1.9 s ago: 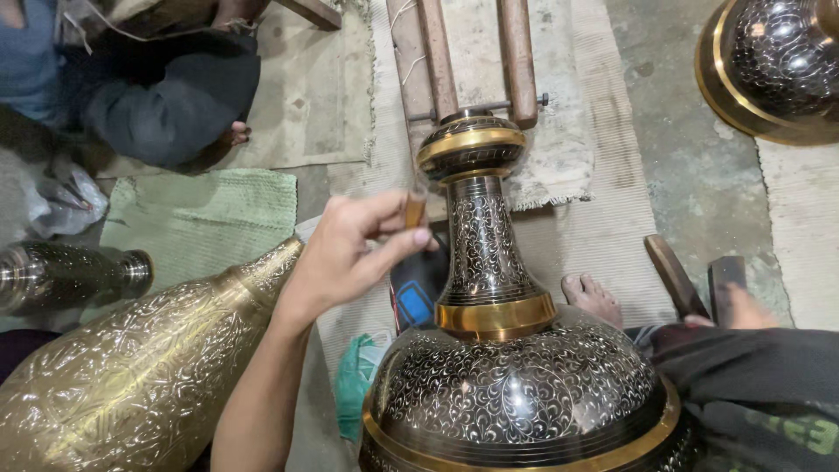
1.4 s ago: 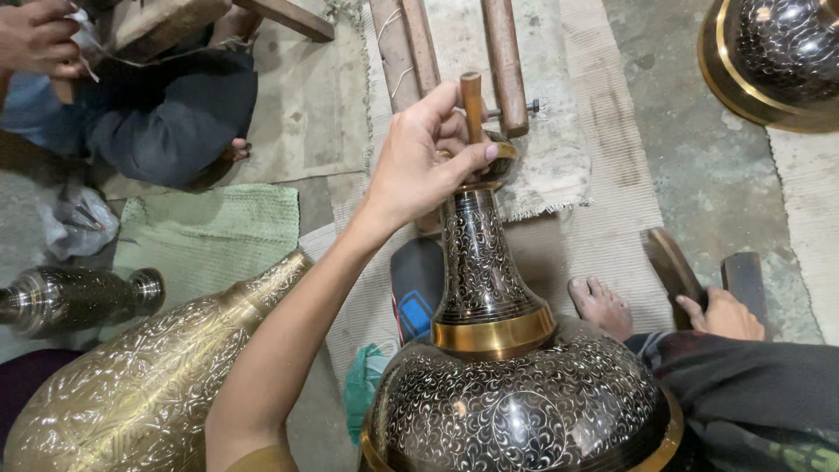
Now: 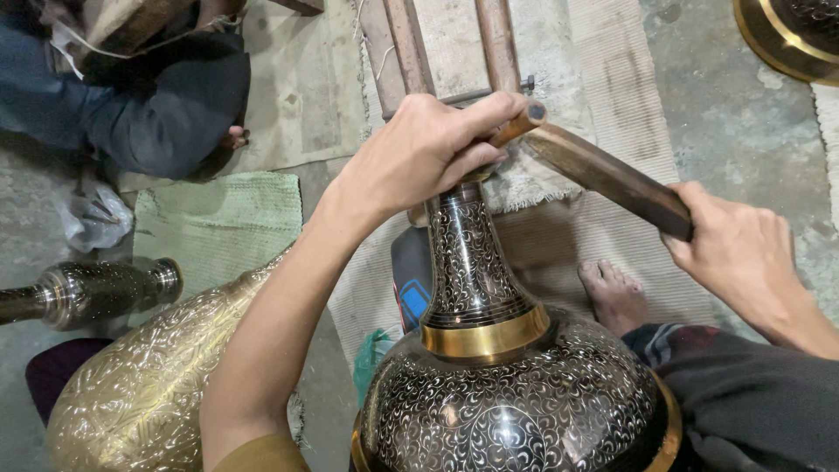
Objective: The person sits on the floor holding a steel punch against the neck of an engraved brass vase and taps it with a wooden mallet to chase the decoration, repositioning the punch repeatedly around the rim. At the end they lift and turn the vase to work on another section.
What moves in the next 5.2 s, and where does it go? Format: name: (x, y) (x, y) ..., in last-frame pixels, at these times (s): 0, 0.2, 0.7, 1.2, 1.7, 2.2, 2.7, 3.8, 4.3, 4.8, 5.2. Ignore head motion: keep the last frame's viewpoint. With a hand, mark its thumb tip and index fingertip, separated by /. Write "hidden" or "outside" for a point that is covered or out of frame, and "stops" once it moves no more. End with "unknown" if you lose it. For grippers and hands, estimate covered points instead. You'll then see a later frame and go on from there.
steel punch with orange grip: (511, 130) (514, 136) (511, 136) (520, 129) (523, 122) (521, 115) (485, 128) (495, 134) (499, 116) (486, 133) (491, 133)
flat wooden mallet: (613, 181) (744, 119) (658, 157) (696, 131) (688, 132) (821, 180) (801, 73) (464, 132) (609, 68) (462, 123) (436, 131)
left hand: (503, 155)/(517, 108) (503, 159)/(519, 114) (501, 155)/(521, 114) (507, 151)/(534, 105) (511, 148)/(536, 98) (511, 142)/(530, 92) (488, 156)/(488, 107) (495, 154)/(503, 114) (496, 145)/(497, 106) (489, 151)/(489, 109) (494, 151)/(492, 116)
right hand: (667, 222)/(675, 191) (691, 206)/(720, 182) (722, 197)/(734, 164) (720, 205)/(729, 154) (720, 205)/(731, 166) (756, 201)/(767, 194) (778, 182)/(792, 174) (734, 139)/(699, 52) (732, 124)/(731, 94) (752, 130)/(723, 37) (733, 123)/(691, 37)

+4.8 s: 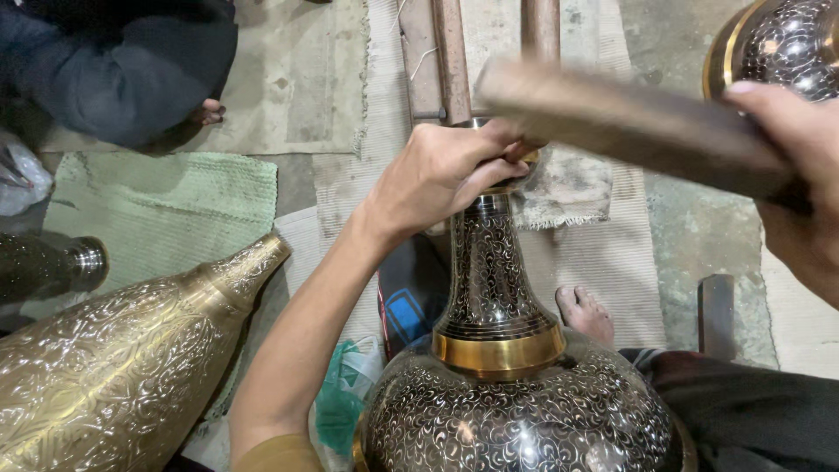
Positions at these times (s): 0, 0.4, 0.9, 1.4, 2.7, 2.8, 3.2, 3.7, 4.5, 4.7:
steel punch with orange grip: (520, 151) (523, 151) (521, 152) (529, 132) (505, 151) (513, 143) (505, 151) (490, 145) stops
flat wooden mallet: (640, 128) (627, 128) (622, 132) (786, 93) (603, 123) (636, 91) (606, 125) (707, 55) (596, 117) (601, 114)
left hand: (519, 168)/(529, 128) (522, 169)/(528, 135) (518, 169)/(533, 132) (522, 160)/(534, 119) (504, 169)/(511, 133) (505, 167)/(515, 126) (507, 162)/(514, 131) (496, 166)/(494, 116) (498, 164)/(504, 129) (497, 165)/(504, 124)
right hand: (749, 182)/(749, 99) (738, 174)/(728, 93) (735, 171)/(723, 87) (694, 188)/(686, 155) (728, 167)/(701, 80) (731, 172)/(696, 86) (731, 155)/(712, 74) (741, 151)/(733, 71) (690, 156)/(674, 70) (687, 158)/(669, 72)

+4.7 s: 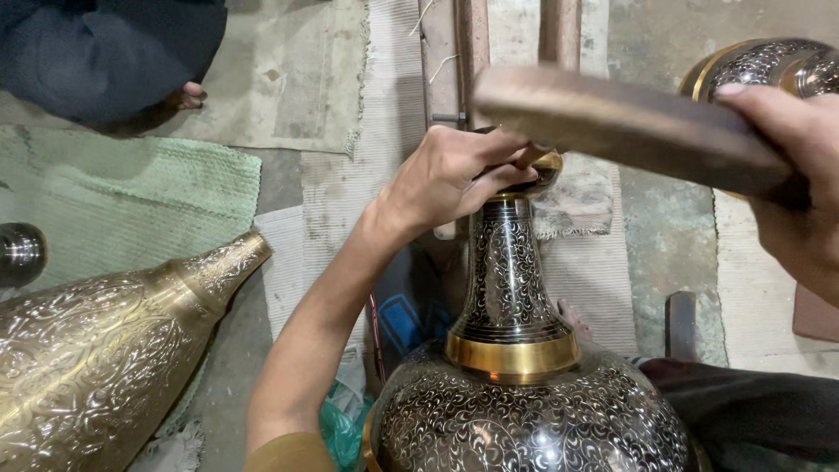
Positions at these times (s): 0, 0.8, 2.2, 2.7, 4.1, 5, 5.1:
steel punch with orange grip: (528, 155) (524, 143) (508, 158) (510, 149) (497, 160) (473, 159) (471, 157)
flat wooden mallet: (640, 131) (647, 116) (610, 129) (629, 123) (599, 135) (646, 108) (661, 69)
left hand: (526, 173)/(542, 133) (519, 167)/(528, 120) (510, 172)/(518, 138) (510, 169)/(510, 142) (501, 176)/(493, 162) (485, 179)/(484, 142) (483, 179)/(479, 137)
right hand: (715, 178)/(716, 96) (745, 176)/(740, 93) (734, 162)/(703, 84) (723, 160)/(694, 94) (707, 158)/(690, 100) (729, 128)/(719, 78) (729, 127)/(717, 78)

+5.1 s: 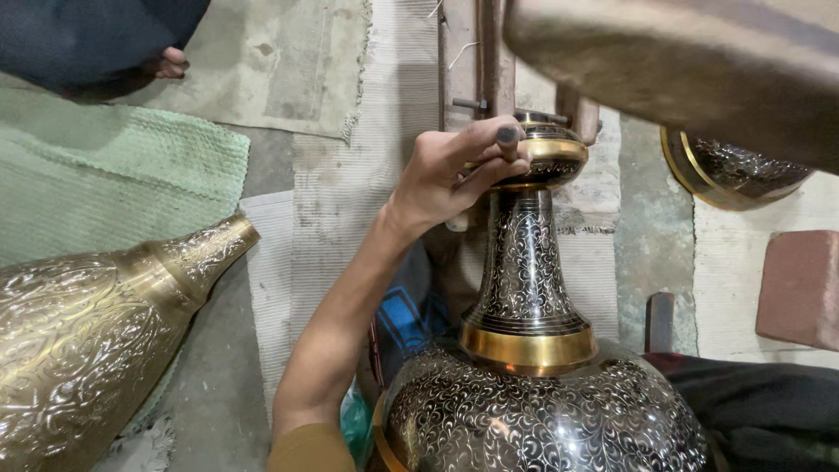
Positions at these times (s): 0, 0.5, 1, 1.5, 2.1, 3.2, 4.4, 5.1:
steel punch with orange grip: (507, 144) (512, 146) (507, 162) (510, 149) (419, 138) (297, 405) (579, 150) (581, 151)
flat wooden mallet: (695, 72) (660, 106) (644, 145) (647, 133) (685, 152) (587, 328) (771, 152) (721, 145)
left hand: (515, 168)/(519, 124) (515, 171)/(523, 137) (515, 172)/(522, 141) (514, 166)/(521, 143) (445, 158)/(425, 134) (312, 436)/(306, 392) (575, 171)/(594, 126) (568, 174)/(588, 135)
right hand: (756, 134)/(751, 84) (755, 154)/(750, 110) (754, 150)/(748, 110) (753, 142)/(744, 105) (736, 219)/(749, 189) (658, 372)/(617, 319) (662, 164)/(683, 147) (743, 216)/(780, 173)

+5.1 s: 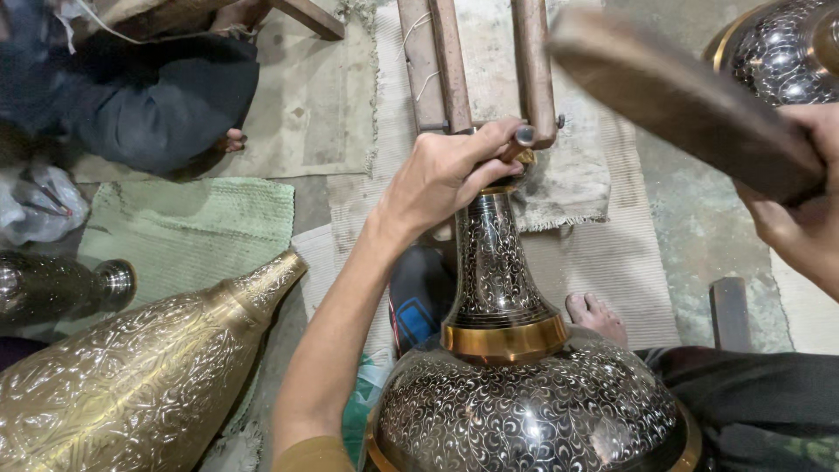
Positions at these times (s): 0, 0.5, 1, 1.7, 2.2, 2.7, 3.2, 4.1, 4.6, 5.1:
steel punch with orange grip: (515, 146) (518, 143) (519, 139) (514, 130) (498, 145) (505, 144) (500, 152) (501, 139) (478, 155) (483, 144)
flat wooden mallet: (687, 105) (650, 136) (662, 115) (798, 89) (639, 121) (629, 104) (604, 131) (621, 122) (583, 131) (581, 84)
left hand: (511, 168)/(516, 130) (505, 161)/(518, 118) (509, 164)/(519, 126) (516, 156)/(521, 109) (503, 164)/(506, 123) (501, 165)/(504, 134) (503, 164)/(509, 132) (502, 158)/(503, 116) (486, 168)/(482, 137) (483, 164)/(484, 131)
right hand: (734, 174)/(754, 122) (739, 182)/(749, 127) (728, 184)/(730, 124) (748, 185)/(735, 125) (721, 171)/(726, 105) (708, 165)/(700, 108) (708, 175)/(694, 114) (726, 171)/(720, 108) (715, 163)/(679, 90) (692, 157)/(648, 87)

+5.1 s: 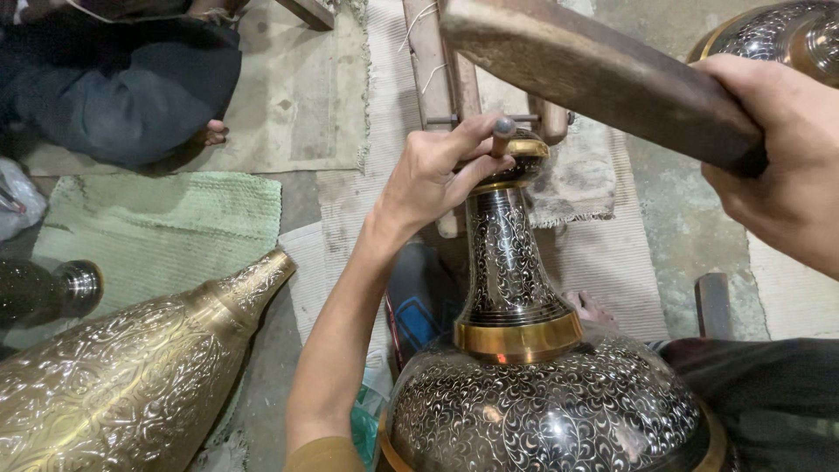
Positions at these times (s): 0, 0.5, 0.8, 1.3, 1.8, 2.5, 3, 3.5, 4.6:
steel punch with orange grip: (499, 139) (501, 143) (506, 131) (481, 138) (480, 144) (484, 149) (485, 137) (465, 145) (476, 146)
flat wooden mallet: (606, 79) (595, 112) (613, 70) (603, 101) (566, 82) (563, 115) (562, 77) (592, 95) (549, 79)
left hand: (498, 159)/(501, 125) (505, 157)/(509, 107) (504, 157)/(510, 107) (493, 158)/(488, 119) (488, 161)/(482, 127) (490, 161)/(493, 130) (488, 159)/(487, 116) (484, 160)/(473, 122) (487, 164)/(486, 137)
right hand: (714, 153)/(678, 83) (706, 149)/(685, 81) (705, 146)/(685, 80) (718, 150)/(692, 70) (684, 137)/(658, 54) (690, 132)/(648, 65) (680, 131)/(653, 49) (725, 130)/(688, 52) (668, 131)/(641, 57)

